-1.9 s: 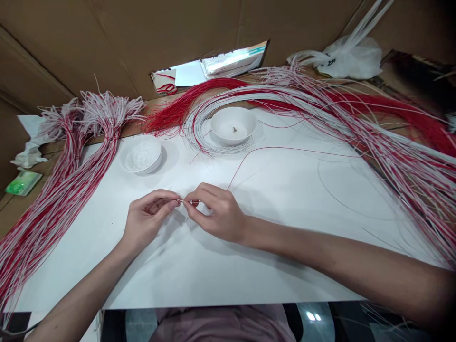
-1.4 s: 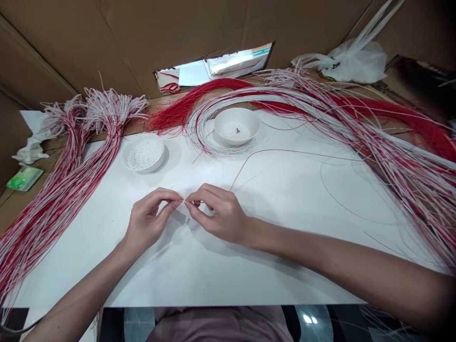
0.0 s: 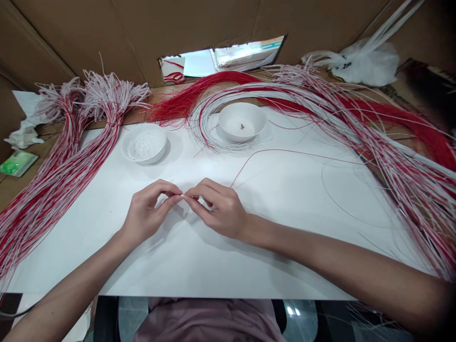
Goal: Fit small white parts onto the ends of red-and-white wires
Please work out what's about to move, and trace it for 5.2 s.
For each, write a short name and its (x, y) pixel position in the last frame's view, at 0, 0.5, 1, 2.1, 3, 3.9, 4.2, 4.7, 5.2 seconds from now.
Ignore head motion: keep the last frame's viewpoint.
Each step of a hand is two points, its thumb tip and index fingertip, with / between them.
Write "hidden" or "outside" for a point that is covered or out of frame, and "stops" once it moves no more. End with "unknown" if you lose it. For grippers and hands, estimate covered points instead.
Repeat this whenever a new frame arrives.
small white part: hidden hidden hidden (158, 178) (174, 189) (179, 193) stops
left hand: (180, 198)/(181, 195) (180, 198)/(182, 197) (178, 198)/(182, 196) (159, 182)/(162, 177) (171, 187)/(169, 184) (177, 195)/(174, 192) stops

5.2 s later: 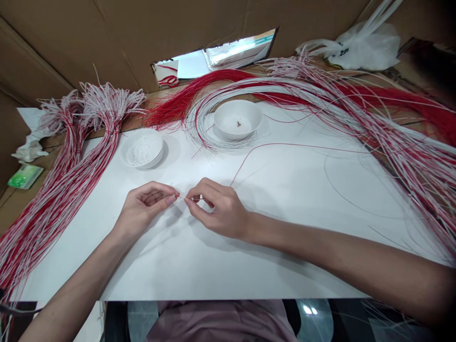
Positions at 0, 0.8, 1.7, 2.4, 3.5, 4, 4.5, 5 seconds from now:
left hand: (176, 197)/(173, 195) (176, 198)/(174, 194) (176, 199)/(174, 196) (179, 199)/(177, 198) (177, 200)/(180, 200) (174, 196)/(175, 196) (163, 180)/(174, 177) (169, 183)/(177, 181)

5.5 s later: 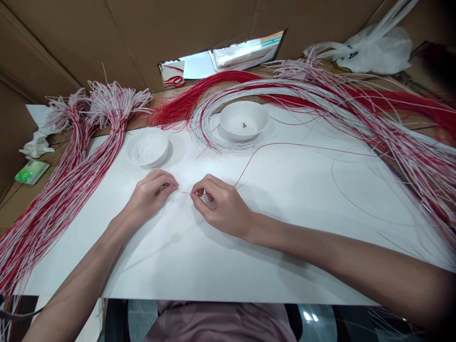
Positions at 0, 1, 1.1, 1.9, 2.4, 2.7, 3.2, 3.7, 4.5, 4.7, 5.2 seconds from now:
small white part: (177, 186) (182, 194) (182, 194) (183, 197) stops
left hand: (175, 186)/(179, 187) (181, 197)/(177, 193) (181, 197)/(177, 193) (182, 199)/(179, 194) (183, 200)/(178, 196) (183, 200)/(179, 194) (184, 201)/(180, 194) stops
right hand: (196, 195)/(194, 198) (197, 197)/(195, 203) (197, 197)/(195, 203) (197, 198)/(195, 204) (196, 199)/(195, 204) (196, 200)/(193, 205) (196, 202)/(192, 205) (195, 202)/(192, 206) (195, 203)/(192, 207) (196, 203)/(192, 209) (194, 202)/(190, 205)

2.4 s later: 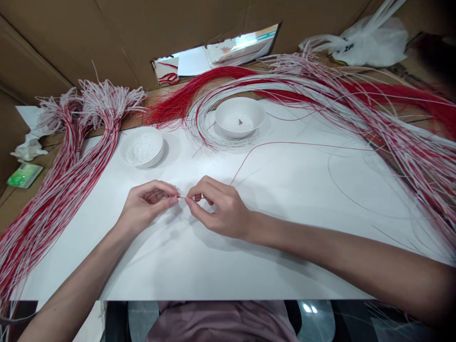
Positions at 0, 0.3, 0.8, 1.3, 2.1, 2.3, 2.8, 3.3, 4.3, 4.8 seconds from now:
left hand: (179, 200)/(175, 196) (180, 200)/(176, 194) (180, 200)/(176, 194) (179, 200)/(176, 194) (179, 201)/(177, 196) (180, 202)/(177, 197) (180, 201)/(178, 196) (179, 201)/(181, 200) (170, 187)/(174, 182) (169, 184)/(172, 183)
right hand: (193, 199)/(191, 204) (192, 200)/(189, 205) (192, 201)/(189, 205) (192, 201)/(189, 206) (192, 203)/(189, 207) (192, 202)/(189, 208) (191, 202)/(187, 205) (187, 202)/(182, 200) (192, 194)/(187, 198) (191, 195)/(189, 198)

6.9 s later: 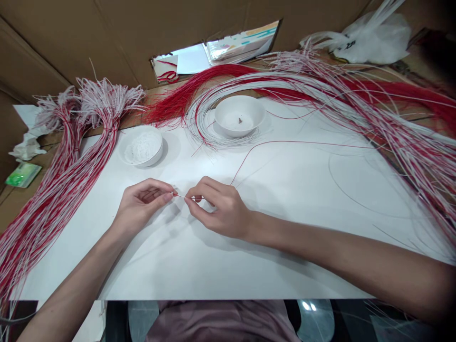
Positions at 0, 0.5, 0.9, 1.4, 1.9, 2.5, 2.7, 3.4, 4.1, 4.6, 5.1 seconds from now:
left hand: (174, 194)/(172, 192) (175, 194)/(172, 192) (174, 195)/(172, 192) (174, 195)/(172, 193) (175, 197)/(174, 194) (177, 198)/(175, 196) (176, 199)/(175, 196) (178, 202)/(179, 200) (174, 201)/(180, 200) (171, 196)/(174, 194) (165, 191)/(171, 191)
right hand: (192, 198)/(189, 203) (193, 198)/(189, 203) (192, 198)/(189, 204) (192, 197)/(190, 203) (193, 197)/(189, 202) (191, 200)/(188, 204) (191, 199)/(187, 205) (190, 201)/(188, 206) (187, 201)/(185, 202) (189, 199)/(181, 197) (191, 193)/(187, 197)

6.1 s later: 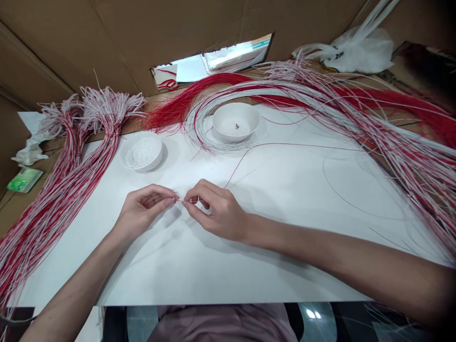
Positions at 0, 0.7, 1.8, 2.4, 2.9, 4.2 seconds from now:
right hand: (189, 202)/(188, 206) (190, 203)/(188, 208) (190, 203)/(189, 209) (189, 203)/(188, 209) (188, 205)/(186, 210) (201, 198)/(193, 197)

